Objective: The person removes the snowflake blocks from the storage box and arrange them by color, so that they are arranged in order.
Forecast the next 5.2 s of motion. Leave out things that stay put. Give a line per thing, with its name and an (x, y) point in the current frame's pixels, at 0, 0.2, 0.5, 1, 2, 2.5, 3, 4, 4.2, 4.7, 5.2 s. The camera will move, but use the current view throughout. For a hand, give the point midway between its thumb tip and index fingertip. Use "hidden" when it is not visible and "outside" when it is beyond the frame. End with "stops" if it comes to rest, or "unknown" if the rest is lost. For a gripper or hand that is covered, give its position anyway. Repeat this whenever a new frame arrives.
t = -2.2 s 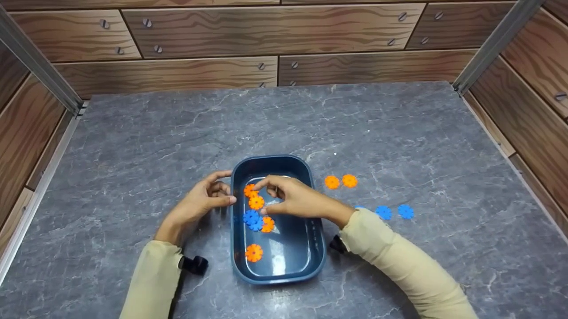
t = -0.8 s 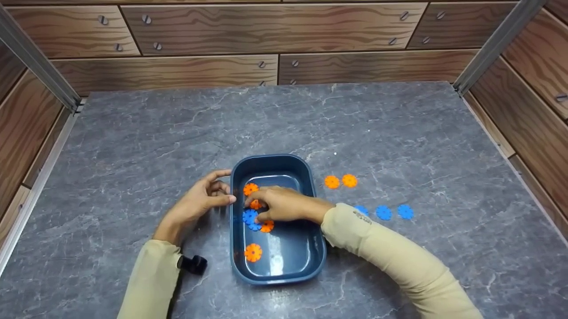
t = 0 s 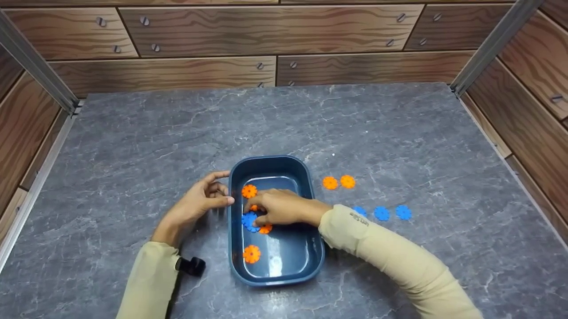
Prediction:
blue snowflake block: (249, 219) (250, 219) (251, 218) (263, 207) (342, 183) (385, 186) (412, 190) (425, 207) stops
right hand: (258, 221) (258, 221) (259, 220) (272, 210) (348, 188) (389, 192) (416, 195) (429, 209) stops

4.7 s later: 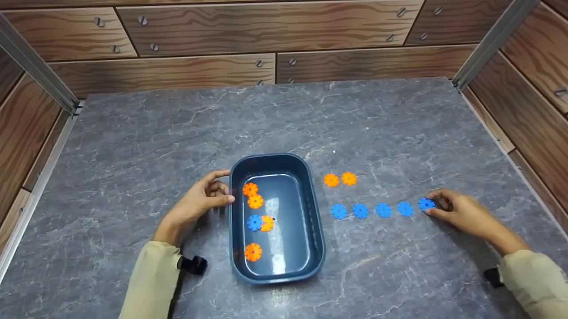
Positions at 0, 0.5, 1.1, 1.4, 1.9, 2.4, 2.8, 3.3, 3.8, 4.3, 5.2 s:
right hand: (429, 207) (430, 208) (431, 202) (426, 197) (403, 199) (366, 207) (331, 214) (298, 224) (274, 236) (266, 245) (263, 254)

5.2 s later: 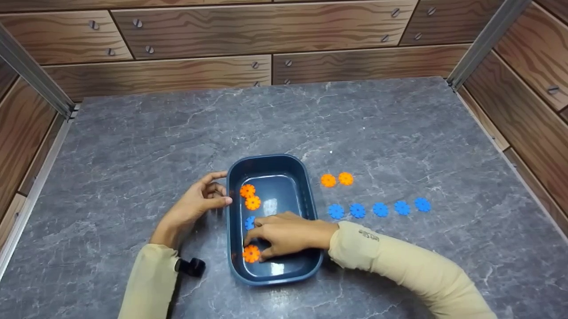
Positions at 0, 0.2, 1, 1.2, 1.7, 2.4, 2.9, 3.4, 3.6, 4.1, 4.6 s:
orange snowflake block: (251, 253) (252, 254) (254, 252) (255, 247) (259, 223) (299, 187) (339, 174) (359, 171) (363, 173) (369, 175) (370, 178)
right hand: (261, 255) (261, 255) (263, 252) (264, 247) (269, 225) (307, 192) (346, 178) (366, 176) (371, 177) (376, 179) (376, 182)

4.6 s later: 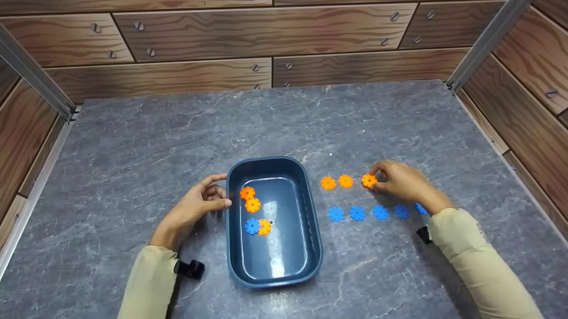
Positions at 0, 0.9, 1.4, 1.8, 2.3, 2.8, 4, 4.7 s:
right hand: (376, 184) (376, 182) (362, 174) (338, 180) (304, 192) (272, 206) (261, 227) (262, 228)

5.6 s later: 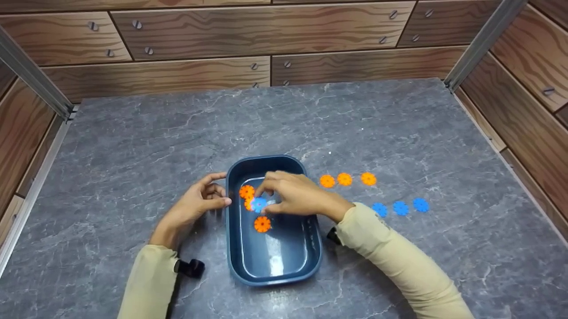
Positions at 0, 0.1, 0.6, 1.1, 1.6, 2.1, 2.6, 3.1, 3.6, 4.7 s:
blue snowflake block: (260, 205) (264, 200) (300, 179) (342, 179) (387, 179) (418, 185) (438, 193) (441, 201) (441, 204) (440, 205)
right hand: (269, 208) (273, 204) (308, 185) (348, 183) (390, 184) (423, 189) (442, 196) (445, 203) (443, 205) (444, 196)

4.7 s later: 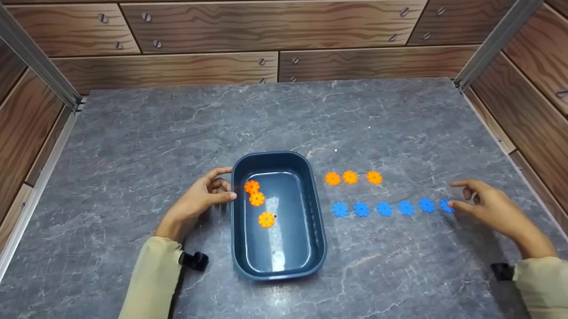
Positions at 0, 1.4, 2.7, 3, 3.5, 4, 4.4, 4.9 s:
right hand: (451, 197) (395, 174) (303, 196) (284, 207) (274, 216) (276, 222) stops

